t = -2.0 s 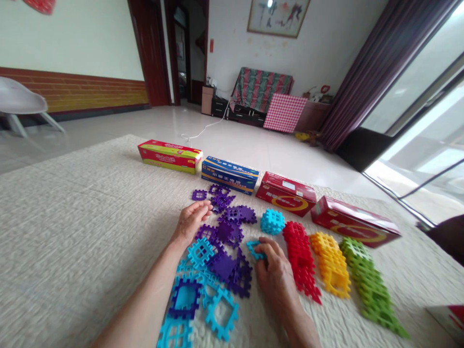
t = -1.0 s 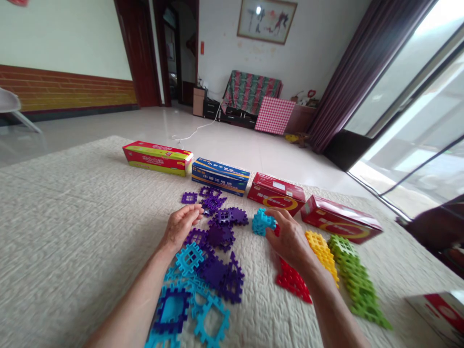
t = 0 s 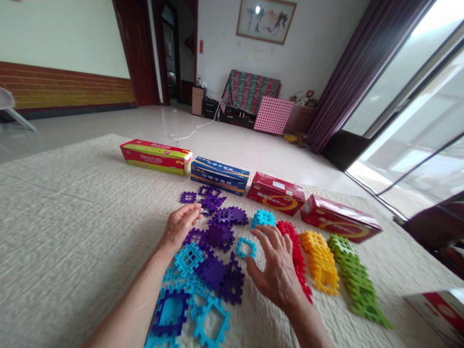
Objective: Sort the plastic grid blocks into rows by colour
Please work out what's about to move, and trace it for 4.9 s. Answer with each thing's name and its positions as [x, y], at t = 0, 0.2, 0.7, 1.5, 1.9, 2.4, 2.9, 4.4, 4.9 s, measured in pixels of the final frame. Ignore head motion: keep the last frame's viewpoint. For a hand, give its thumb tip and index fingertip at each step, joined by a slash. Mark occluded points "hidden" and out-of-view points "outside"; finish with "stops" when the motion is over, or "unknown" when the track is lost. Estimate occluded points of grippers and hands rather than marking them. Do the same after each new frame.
light blue square frame block: [246, 248] [246, 248] [246, 248] [246, 248] [246, 248] [246, 248] [241, 248] [262, 242] [263, 240]
light blue square grid block: [264, 218] [264, 218] [264, 221] [263, 232] [263, 233] [265, 233] [265, 233] hidden hidden
right hand: [253, 254]/[251, 232] [267, 231]/[262, 210] [271, 225]/[259, 208] [268, 245]/[259, 224] [267, 246]/[259, 224] [248, 258]/[239, 251] [243, 259]/[238, 261] [266, 239]/[260, 232] [265, 239]/[260, 230]

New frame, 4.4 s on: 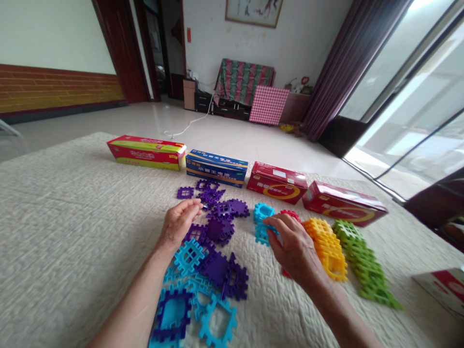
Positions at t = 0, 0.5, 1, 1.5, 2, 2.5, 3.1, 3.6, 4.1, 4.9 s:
light blue four-pane window block: [189, 256] [189, 256] [189, 256] [182, 259] [190, 248] [269, 228] [265, 235] stops
right hand: [269, 230]/[262, 223] [269, 230]/[262, 221] [229, 271]/[221, 258] [195, 273]/[179, 257] [205, 253]/[192, 245] [280, 232]/[277, 224] [275, 238]/[267, 230] [276, 237]/[271, 226] [214, 291]/[215, 254] [216, 276]/[217, 250]

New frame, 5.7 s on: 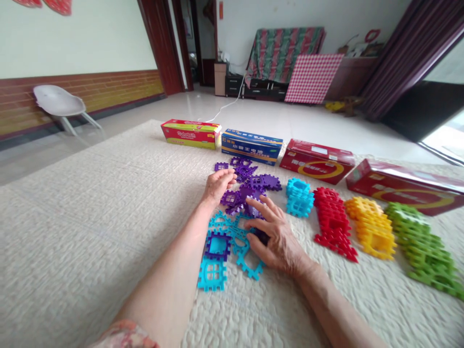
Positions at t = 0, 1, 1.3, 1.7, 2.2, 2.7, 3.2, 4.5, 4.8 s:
light blue arch-opening block: [241, 229] [245, 217] [250, 211] [263, 213] [275, 207] [300, 207] [298, 206] [299, 196] hidden
light blue square frame block: [251, 260] [251, 260] [251, 260] [251, 260] [251, 260] [251, 260] [251, 260] [286, 226] [298, 212]
right hand: [252, 234]/[244, 229] [254, 234]/[247, 228] [261, 223]/[256, 219] [280, 205]/[269, 206] [286, 205]/[281, 204] [312, 207]/[306, 205] [307, 206]/[301, 201] [286, 236]/[271, 211] [298, 219]/[288, 195]

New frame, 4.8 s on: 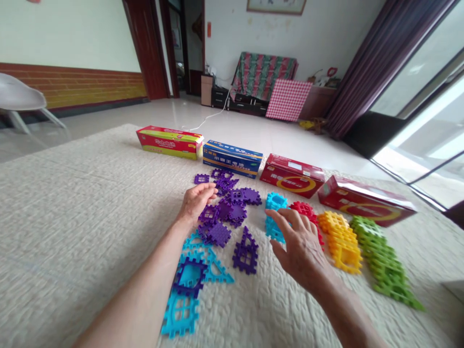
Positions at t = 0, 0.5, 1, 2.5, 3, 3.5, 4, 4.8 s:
left hand: [216, 188]/[216, 186] [216, 189]/[216, 186] [216, 188]/[216, 185] [214, 194]/[217, 192] [212, 197]/[215, 196] [205, 203]/[213, 201] stops
right hand: [276, 237]/[266, 212] [276, 236]/[265, 214] [238, 265]/[229, 240] [240, 258]/[235, 236] [241, 257]/[235, 237] [240, 256]/[235, 237] [227, 248]/[222, 230] [235, 247]/[223, 230]

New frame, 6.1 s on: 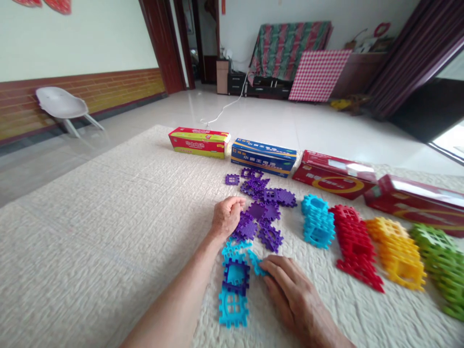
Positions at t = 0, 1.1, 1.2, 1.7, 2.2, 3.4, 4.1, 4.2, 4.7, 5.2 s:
light blue triangle block: [256, 263] [295, 260] [295, 260] [315, 239] stops
light blue triangle block: [236, 248] [236, 248] [236, 248] [236, 248] [236, 248] [236, 248] [234, 244] [234, 242] [261, 257] [290, 256]
right hand: [268, 279]/[257, 265] [302, 268]/[291, 249] [303, 268]/[294, 251] [319, 245]/[320, 231] [319, 245]/[318, 233] [256, 251]/[253, 252] [248, 246]/[248, 250] [249, 245]/[249, 248] [283, 262]/[280, 265] [308, 255]/[305, 254]

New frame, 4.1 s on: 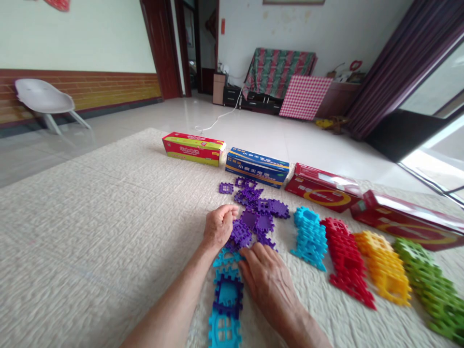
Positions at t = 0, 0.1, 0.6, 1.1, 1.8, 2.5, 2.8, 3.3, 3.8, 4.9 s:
light blue triangle block: [228, 258] [228, 256] [258, 274] [286, 272] [286, 276] [280, 276] stops
purple square frame block: [228, 294] [228, 294] [228, 294] [228, 294] [228, 294] [228, 296] [225, 297] [225, 297] [246, 268] [249, 274]
light blue solid square block: [228, 289] [228, 289] [228, 289] [228, 289] [228, 289] [228, 289] [228, 289] [228, 289] [228, 289] [232, 306]
light blue arched window block: [225, 330] [225, 330] [225, 330] [225, 330] [225, 330] [225, 330] [225, 330] [225, 330] [225, 330] [231, 339]
right hand: [242, 260]/[242, 264] [243, 259]/[243, 263] [279, 279]/[276, 282] [304, 270]/[300, 269] [296, 273]/[295, 257] [238, 320]/[232, 294] [240, 321]/[230, 295] [240, 321]/[230, 307] [255, 297]/[244, 283] outside/[225, 343]

